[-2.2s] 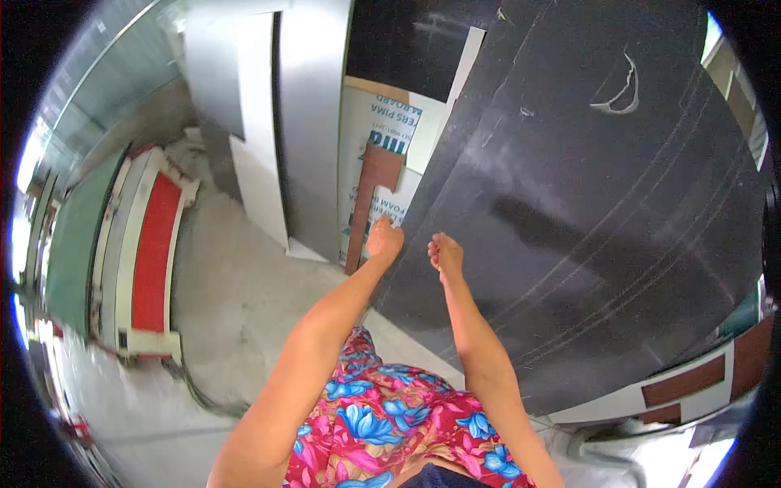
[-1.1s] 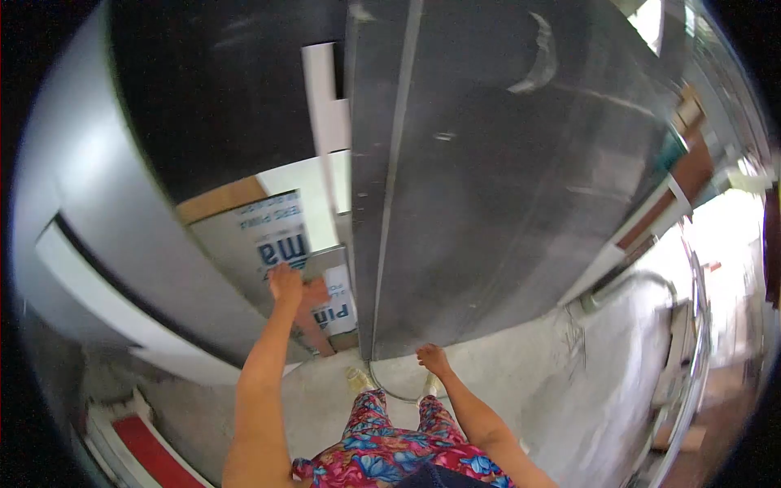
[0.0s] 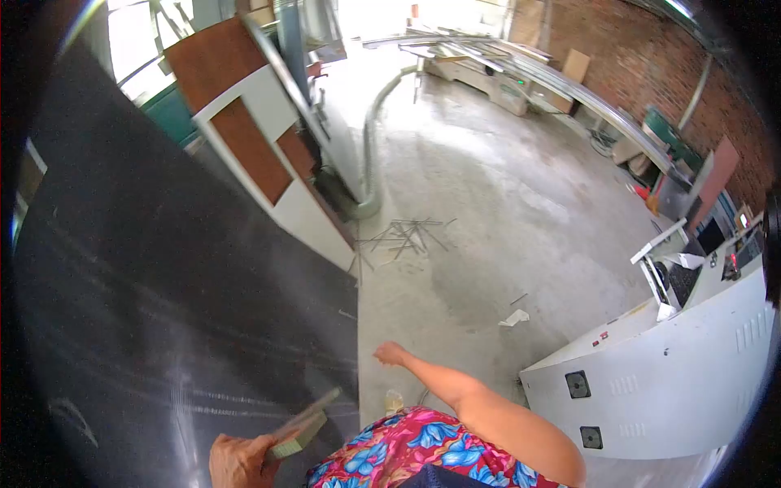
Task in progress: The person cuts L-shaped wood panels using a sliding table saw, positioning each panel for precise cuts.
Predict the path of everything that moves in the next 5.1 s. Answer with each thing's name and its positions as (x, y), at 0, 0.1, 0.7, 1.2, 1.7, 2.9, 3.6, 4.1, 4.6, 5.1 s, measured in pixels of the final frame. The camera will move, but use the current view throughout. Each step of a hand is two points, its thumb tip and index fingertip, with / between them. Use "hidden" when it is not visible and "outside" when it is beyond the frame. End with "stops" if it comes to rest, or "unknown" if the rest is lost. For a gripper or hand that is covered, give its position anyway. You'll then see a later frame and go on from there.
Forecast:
L-shaped reddish-brown wood panel: (297, 427) (314, 364) (449, 199) (538, 169) (568, 126) (592, 105) (591, 101) (585, 99) stops
aluminium sliding saw table with crosscut fence: (543, 73) (543, 73) (543, 73) (543, 73) (543, 73) (543, 73) (543, 73) (543, 73) (543, 73) (577, 90)
left hand: (279, 459)/(272, 443) (294, 410)/(288, 392) (429, 141)/(443, 129) (531, 101)/(544, 101) (532, 86)/(535, 78) (565, 83)/(564, 85) (572, 81)/(572, 83) (565, 79)/(565, 81) (560, 78)/(558, 81) (560, 84)/(561, 89)
right hand: (374, 359)/(378, 361) (389, 327)/(390, 332) (515, 219)/(495, 229) (571, 218)/(569, 220) (609, 158)/(608, 160) (621, 114)/(619, 115) (617, 109)/(613, 111) (608, 102)/(604, 105) (612, 110)/(613, 113) (627, 130)/(631, 136)

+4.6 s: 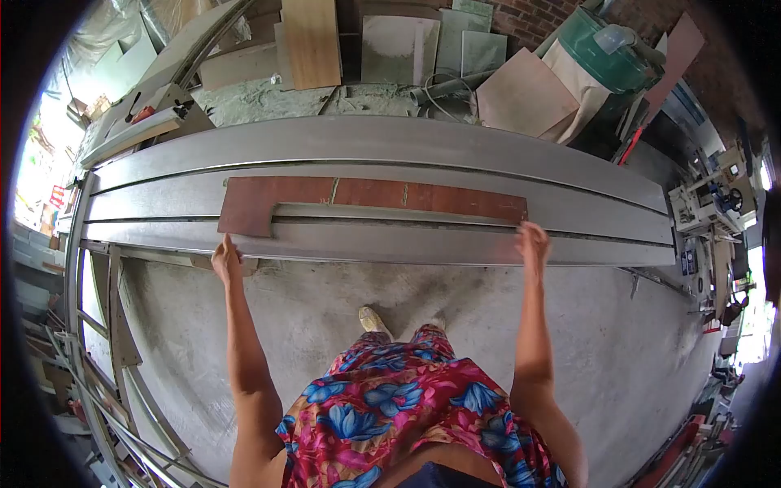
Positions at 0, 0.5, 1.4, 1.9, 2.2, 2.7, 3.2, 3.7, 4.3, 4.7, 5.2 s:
L-shaped reddish-brown wood panel: (370, 193) (370, 193) (358, 190) (319, 191) (258, 193) (207, 173) (165, 180) (154, 173) (135, 165) (127, 165) (127, 163)
aluminium sliding saw table with crosscut fence: (372, 189) (322, 182) (250, 203) stops
left hand: (227, 233)/(234, 246) (248, 238)/(266, 246) (281, 223)/(239, 216) (243, 226)/(217, 209) (186, 206)/(158, 198) (175, 170)/(159, 159) (143, 172)/(132, 164) (135, 171)/(127, 163) (129, 159)/(121, 157) unknown
right hand: (522, 227)/(525, 223) (578, 241)/(590, 256) (490, 233)/(498, 198) (451, 225)/(462, 200) (359, 209)/(372, 197) (263, 173)/(266, 158) (188, 178)/(194, 165) (168, 170)/(173, 161) (151, 159)/(155, 150) (140, 158)/(144, 149) (138, 158)/(141, 150)

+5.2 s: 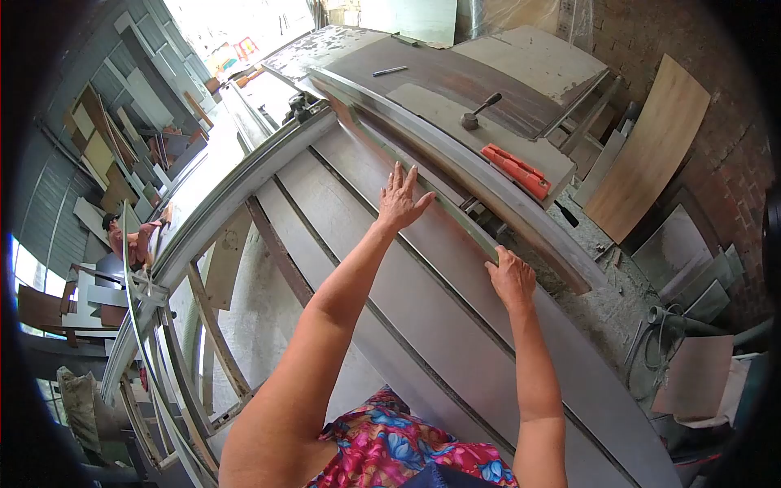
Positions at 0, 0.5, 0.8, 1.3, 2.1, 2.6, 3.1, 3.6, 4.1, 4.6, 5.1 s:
L-shaped reddish-brown wood panel: (415, 178) (420, 186) (419, 186) (427, 193) (423, 188) (413, 182) (401, 173) (383, 157) (371, 148) (343, 129) (324, 117)
aluminium sliding saw table with crosscut fence: (451, 311) (451, 311) (451, 311) (447, 327) (440, 312) (432, 304) (421, 291) (407, 277) (394, 261) (368, 236) (344, 212)
right hand: (491, 266)/(501, 252) (517, 293)/(520, 271) (514, 291)/(519, 271) (515, 292)/(519, 276) (511, 286)/(515, 269) (500, 273)/(505, 257) (486, 258)/(489, 241) (467, 241)/(470, 225) (448, 224)/(451, 207) (411, 191)/(414, 178) (380, 164)/(382, 153)

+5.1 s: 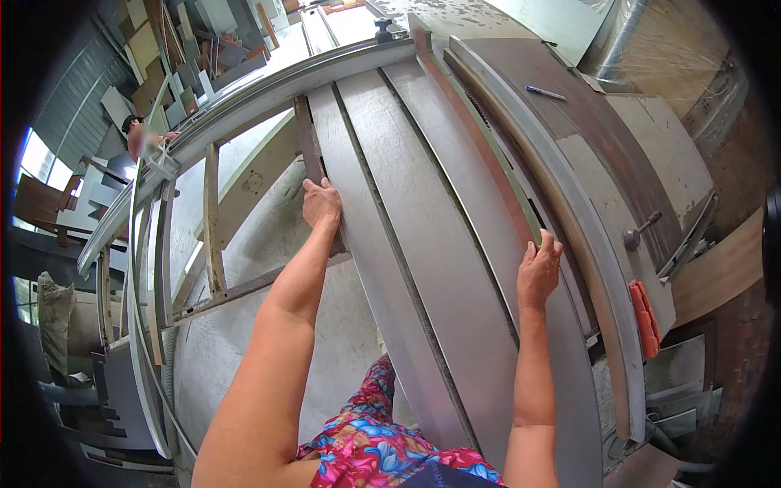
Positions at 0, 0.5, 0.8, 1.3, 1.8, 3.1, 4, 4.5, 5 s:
L-shaped reddish-brown wood panel: (481, 132) (448, 93) (435, 78) (418, 61) (403, 43) (396, 33) (407, 80) (458, 332) outside
aluminium sliding saw table with crosscut fence: (451, 268) (434, 227) (424, 206) (416, 176) (404, 150) (396, 132) (428, 190) (557, 474) (557, 474)
left hand: (325, 179)/(310, 186) (316, 147)/(302, 154) (311, 130)/(298, 138) (307, 112)/(296, 120) (304, 100)/(293, 108) (301, 92)/(291, 100) (300, 92)/(284, 91) (379, 232)/(416, 239) (498, 442)/(498, 442)
right hand: (533, 244)/(543, 233) (504, 191)/(513, 179) (488, 165)/(496, 153) (468, 132)/(477, 119) (449, 98)/(456, 88) (427, 57)/(435, 64) (502, 170)/(493, 192) outside/(527, 473) outside

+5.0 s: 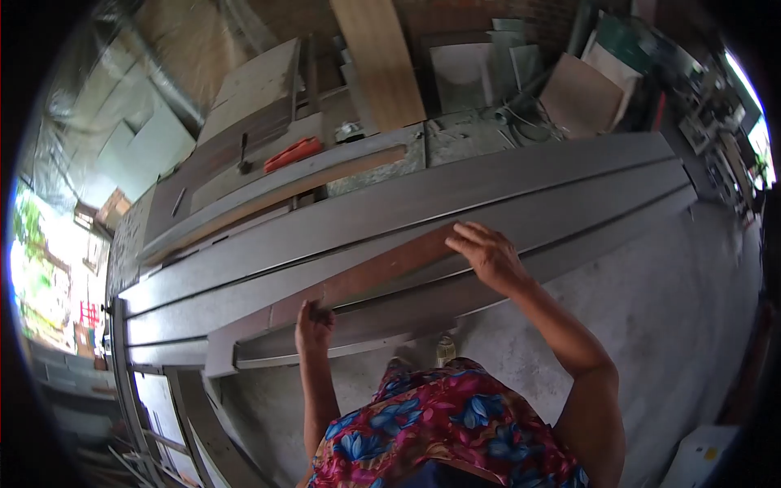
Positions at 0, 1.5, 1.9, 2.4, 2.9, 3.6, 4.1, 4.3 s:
L-shaped reddish-brown wood panel: (345, 284) (553, 189) (559, 176) (586, 181) (586, 174) (557, 182) (537, 183) (539, 176)
aluminium sliding saw table with crosscut fence: (397, 250) (397, 250) (397, 250) (397, 250) (535, 216) (497, 232) (466, 242) (461, 231)
left hand: (302, 302)/(312, 301) (494, 191)/(491, 197) (530, 179)/(527, 188) (555, 186)/(540, 200) (469, 289)/(459, 277) (452, 304)/(457, 317) (462, 299)/(462, 316) (474, 293)/(472, 317)
right hand: (470, 251)/(454, 237) (619, 206)/(618, 194) (605, 178)/(605, 163) (606, 199)/(597, 171) (627, 195)/(623, 169) (628, 191)/(622, 168) (630, 189)/(623, 165) (631, 182)/(624, 157)

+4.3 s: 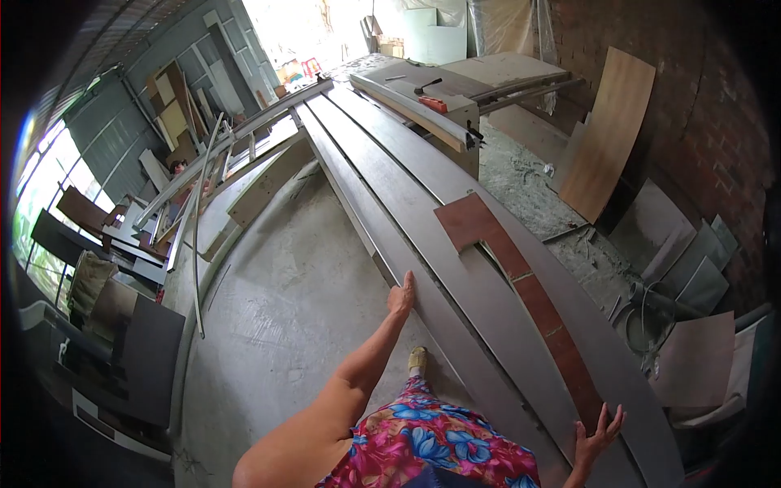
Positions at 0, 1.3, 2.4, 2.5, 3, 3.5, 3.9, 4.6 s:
L-shaped reddish-brown wood panel: (537, 299) (560, 240) (534, 220) (535, 223) (538, 225) (533, 228) (504, 214) (487, 210)
aluminium sliding saw table with crosscut fence: (458, 250) (456, 222) (439, 207) (439, 211) (453, 218) (452, 228) (443, 229) (440, 233)
left hand: (410, 271)/(401, 292) (465, 327)/(461, 357) (418, 274)/(415, 305) (408, 254)/(410, 283) (415, 253)/(421, 274) (423, 271)/(424, 291) (428, 281)/(428, 299) (426, 284)/(425, 307)
right hand: (578, 423)/(609, 406) (638, 371)/(661, 337) (619, 342)/(640, 309) (616, 340)/(635, 309) (616, 339)/(636, 308) (607, 336)/(625, 307) (573, 315)/(591, 288) (546, 311)/(557, 296)

